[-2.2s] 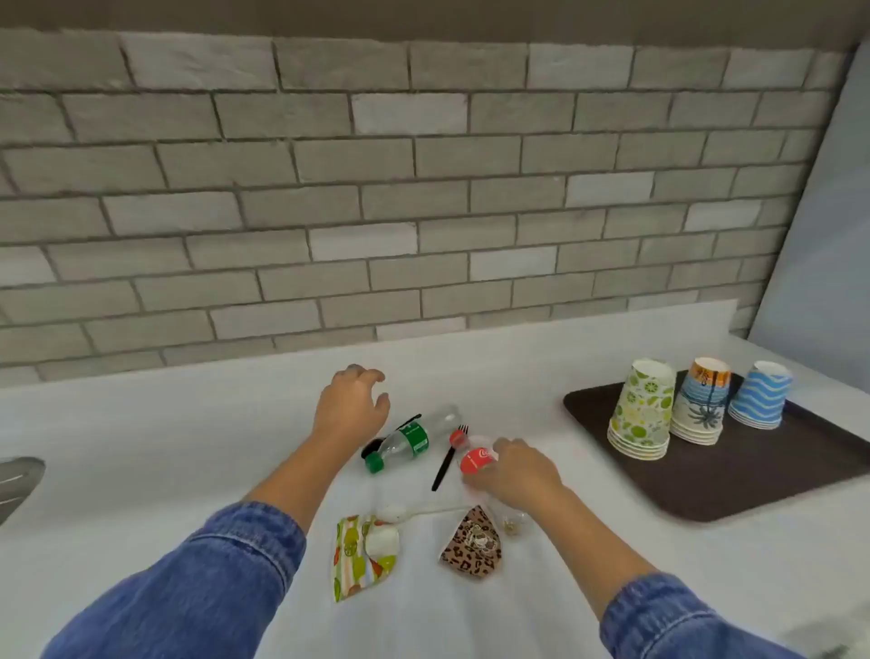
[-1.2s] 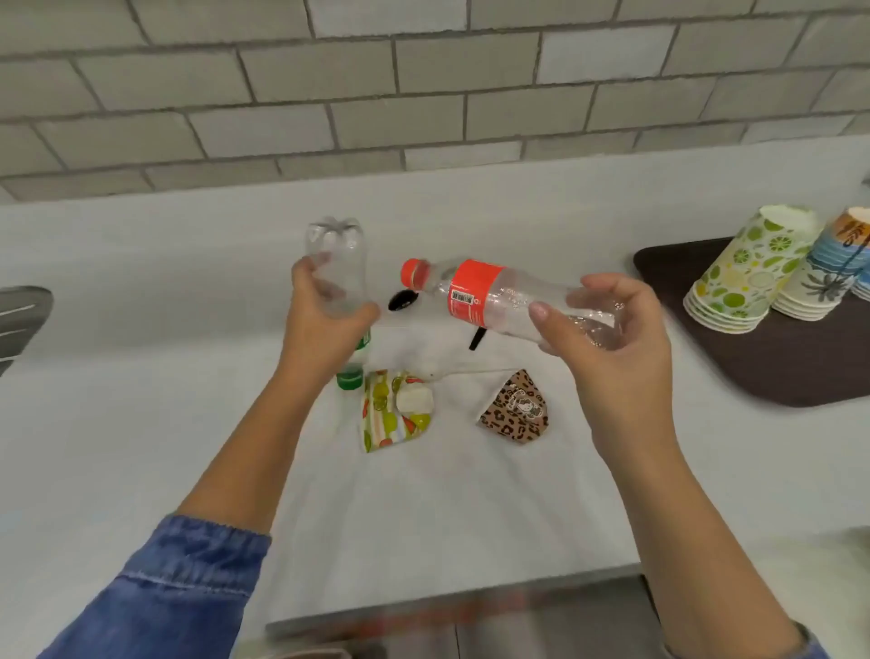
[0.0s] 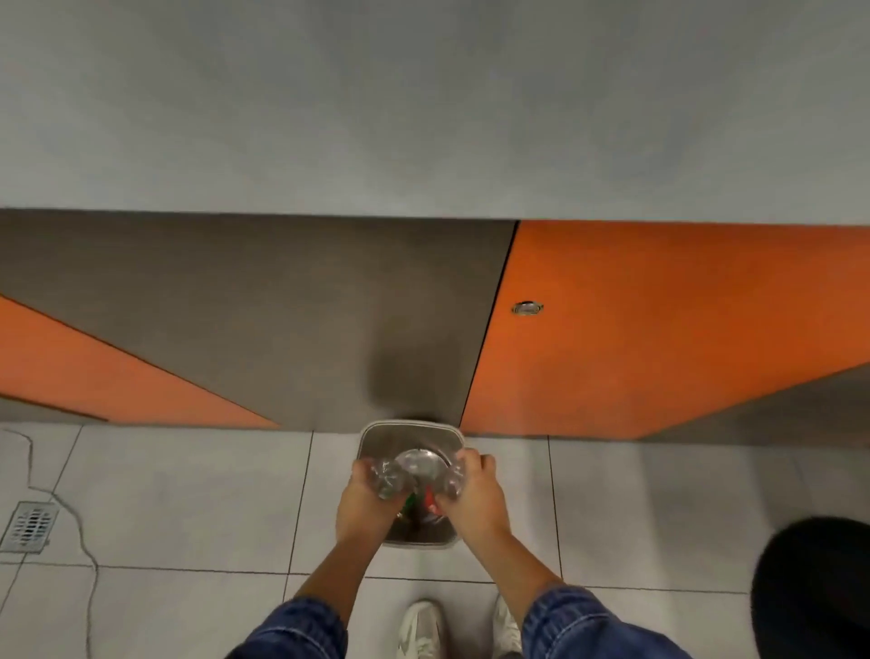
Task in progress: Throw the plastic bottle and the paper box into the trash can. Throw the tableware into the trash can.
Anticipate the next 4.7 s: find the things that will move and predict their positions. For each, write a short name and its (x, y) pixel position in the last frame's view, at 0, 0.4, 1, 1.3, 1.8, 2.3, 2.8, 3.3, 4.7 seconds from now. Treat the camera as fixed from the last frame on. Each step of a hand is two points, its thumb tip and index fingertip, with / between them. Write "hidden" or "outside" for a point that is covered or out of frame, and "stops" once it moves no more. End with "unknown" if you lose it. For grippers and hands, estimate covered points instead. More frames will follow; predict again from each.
red-label plastic bottle: (440, 486) (430, 471) (430, 486) stops
crushed lime-striped paper cup: outside outside outside outside outside outside (386, 447) hidden hidden
crushed leopard-print paper cup: outside outside outside outside outside outside (486, 441) (410, 500) (410, 500)
left hand: (414, 484)/(381, 464) (418, 473)/(383, 444) unknown
right hand: (433, 494)/(450, 454) (435, 474)/(466, 420) unknown

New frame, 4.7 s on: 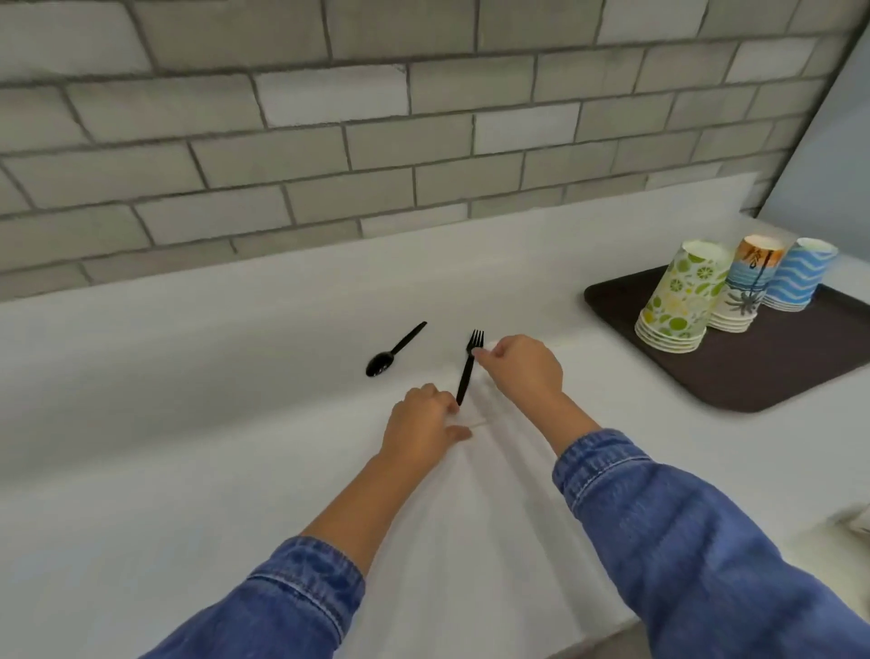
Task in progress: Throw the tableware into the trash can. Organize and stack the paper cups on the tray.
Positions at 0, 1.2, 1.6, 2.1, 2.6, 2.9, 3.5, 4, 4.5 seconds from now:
black plastic spoon: (394, 351) (410, 347) (277, 429) outside outside hidden hidden hidden hidden
black plastic fork: (469, 365) (512, 343) (426, 444) outside outside hidden hidden hidden hidden
white plastic spoon: (466, 425) (409, 341) (277, 419) outside outside hidden hidden hidden hidden
white plastic spoon: hidden (503, 351) (405, 450) outside outside hidden hidden hidden hidden
left hand: (471, 427)/(456, 407) (401, 352)/(382, 354) (272, 444)/(297, 449) outside outside outside outside outside outside
right hand: (478, 347)/(495, 370) (517, 359)/(532, 359) (434, 479)/(411, 492) outside outside outside outside outside outside

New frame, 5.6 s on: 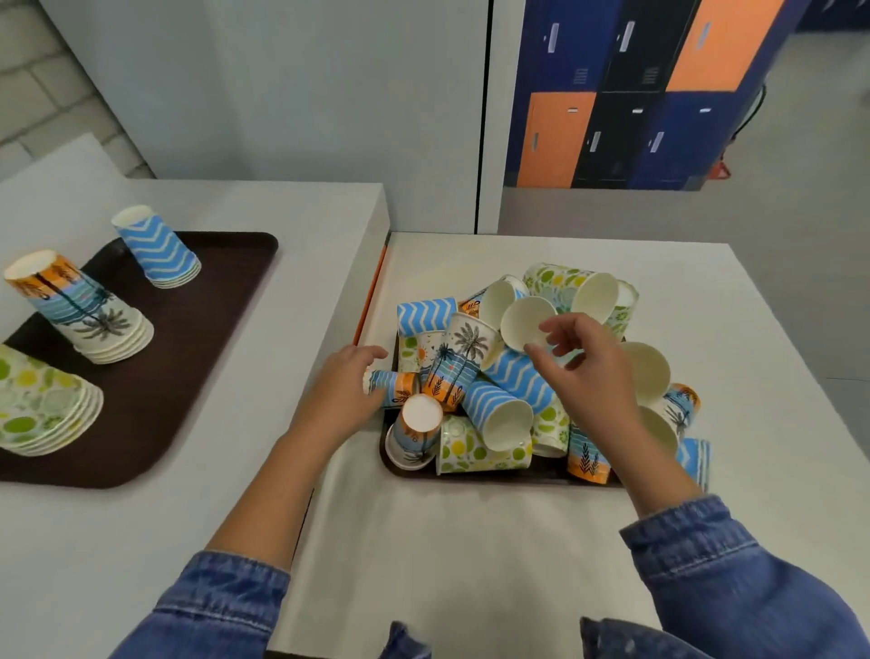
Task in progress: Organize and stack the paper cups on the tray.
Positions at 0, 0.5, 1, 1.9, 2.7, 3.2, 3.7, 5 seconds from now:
palm-tree paper cup: (459, 357) (459, 357) (461, 345) (453, 309) (438, 307) (408, 360) (439, 403) (430, 422)
palm-tree paper cup: (646, 372) (646, 372) (646, 372) (646, 372) (640, 375) (649, 348) (636, 307) (426, 364)
palm-tree paper cup: (390, 387) (390, 387) (390, 387) (390, 387) (390, 387) hidden hidden (360, 385)
left hand: (382, 384)/(386, 348) (475, 367)/(432, 334) (469, 369)/(434, 342) (461, 332)/(423, 305) (441, 327)/(404, 304) (409, 378)/(369, 333) (432, 409)/(429, 350) (357, 414)/(345, 360)
right hand: (529, 347)/(541, 333) (591, 319)/(601, 295) (689, 334)/(703, 363) (676, 338)/(687, 380) (643, 331)/(644, 371) (667, 303)/(654, 330) (666, 241)/(660, 254) (407, 369)/(411, 302)

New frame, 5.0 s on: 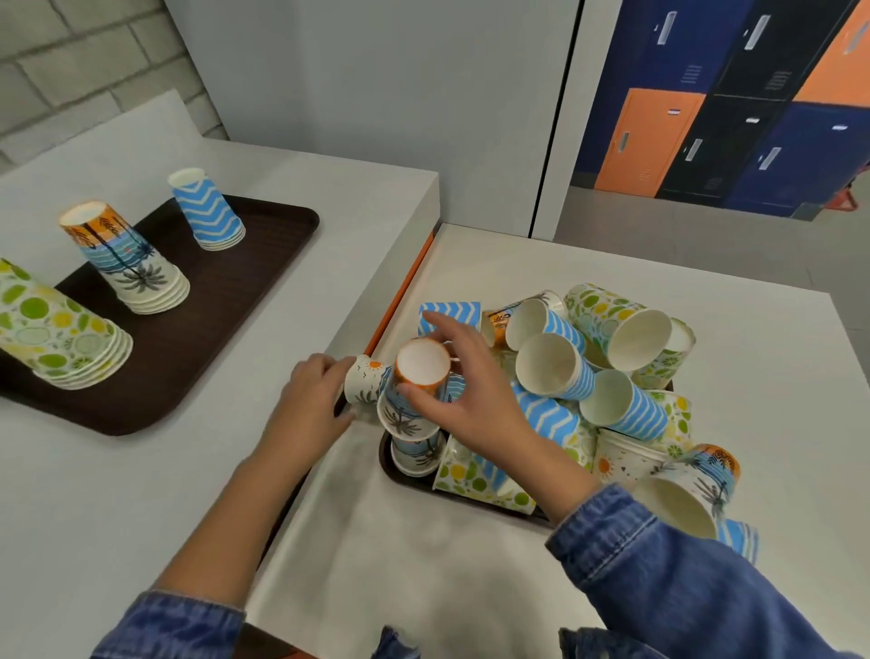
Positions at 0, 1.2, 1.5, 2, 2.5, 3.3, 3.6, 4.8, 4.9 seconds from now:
palm-tree paper cup: (416, 387) (412, 427) (412, 427) hidden hidden hidden hidden hidden hidden
palm-tree paper cup: (368, 380) (404, 345) (400, 358) (414, 421) (416, 423) (419, 430) hidden hidden hidden
palm-tree paper cup: (691, 492) (691, 492) (691, 492) (691, 492) (677, 495) (484, 358) (408, 398) (414, 432) (414, 432)
palm-tree paper cup: (456, 379) (456, 379) (456, 379) (456, 379) (456, 379) hidden hidden (456, 404) (455, 403)
left hand: (355, 412)/(354, 355) (389, 369)/(395, 329) (434, 391)/(392, 329) (436, 450)/(409, 394) (435, 453)/(384, 377) (384, 488)/(378, 476) (346, 450)/(339, 441) (421, 360)/(472, 375) (425, 359)/(474, 377)
right hand: (402, 384)/(422, 312) (418, 450)/(431, 417) (505, 405)/(525, 381) (695, 409)/(760, 418) (682, 433)/(739, 446) (496, 302)/(537, 263) (378, 402)/(403, 332) (554, 343)/(581, 293) (554, 344)/(578, 294)

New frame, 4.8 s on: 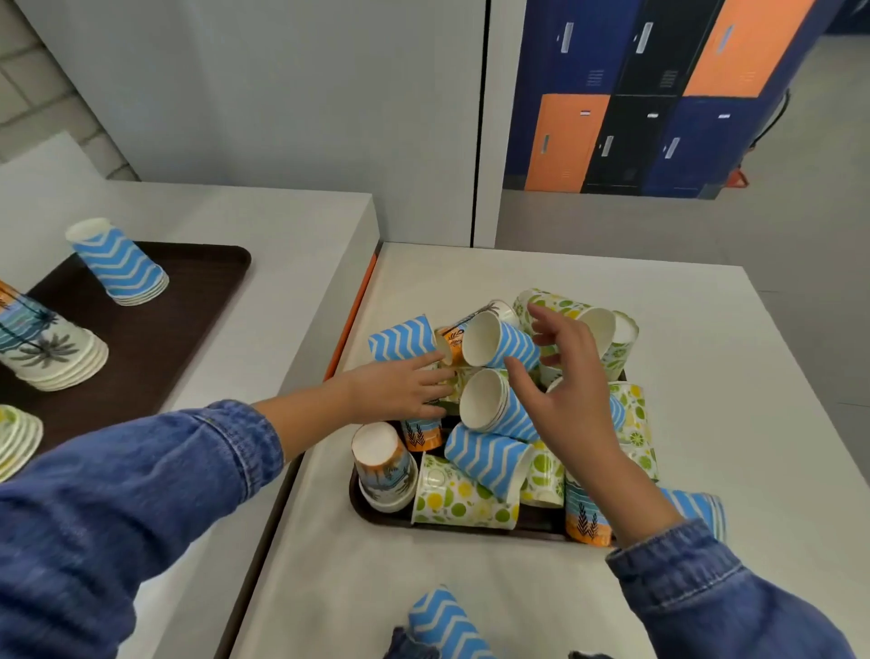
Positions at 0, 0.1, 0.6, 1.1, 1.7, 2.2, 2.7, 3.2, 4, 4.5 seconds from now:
palm-tree paper cup: (423, 429) (422, 428) (420, 428) (421, 428) (409, 374) (360, 406) (384, 458) (419, 497) stops
blue wavy paper cup: (402, 340) (402, 340) (402, 340) (395, 348) (423, 250) (579, 327) (649, 396) (669, 422) (675, 390) (668, 384)
stack of blue wavy paper cups: (498, 405) (498, 405) (498, 405) (498, 405) (498, 405) (498, 405) (498, 405) (498, 405) (533, 417) (536, 411)
left hand: (380, 390)/(434, 397) (385, 388)/(437, 398) (396, 389)/(442, 400) (391, 396)/(432, 408) (375, 382)/(417, 345) (390, 429)/(343, 370) (409, 480)/(375, 424) (400, 425)/(326, 362) (528, 423)/(515, 391) (530, 426)/(523, 394)
right hand: (510, 358)/(528, 305) (510, 358)/(526, 306) (446, 304)/(441, 276) (403, 366)/(392, 334) (405, 258)/(419, 219) (563, 332)/(579, 294) (624, 401)/(662, 353) (647, 424)/(684, 379) (662, 383)/(691, 352) (661, 376)/(679, 350)

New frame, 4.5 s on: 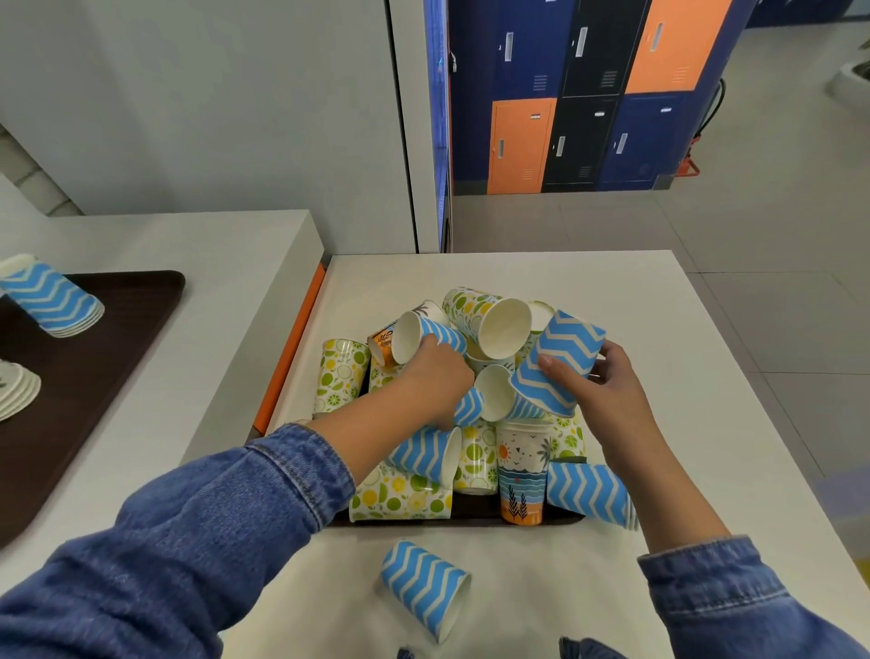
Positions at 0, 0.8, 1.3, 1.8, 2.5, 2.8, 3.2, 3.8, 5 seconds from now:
blue wavy paper cup: (557, 363) (524, 350) (505, 354) (501, 344) (455, 366) (419, 372) (342, 386) (271, 438) hidden
stack of blue wavy paper cups: (462, 402) (397, 353) (363, 366) (309, 360) (302, 406) (303, 451) (323, 461) (283, 479) (387, 496)
blue wavy paper cup: (426, 588) (426, 588) (426, 588) (426, 588) (426, 588) (426, 588) (426, 588) (408, 630) hidden
blue wavy paper cup: (428, 452) (428, 452) (428, 452) (428, 452) (428, 452) (428, 452) (428, 452) (428, 452) (424, 435)
left hand: (453, 416)/(447, 386) (387, 320)/(400, 350) (339, 345)/(359, 358) (269, 360)/(313, 349) (290, 433)/(328, 408) (332, 491)/(308, 427) (349, 494)/(310, 431) (317, 496)/(256, 445) (422, 525)/(384, 452)
right hand: (546, 355)/(572, 331) (526, 338)/(521, 335) (510, 350)/(501, 336) (507, 342)/(505, 322) (470, 366)/(447, 364) (431, 383)/(414, 372) (321, 422)/(345, 363) (404, 595)/(349, 613) (372, 513)/(416, 399)

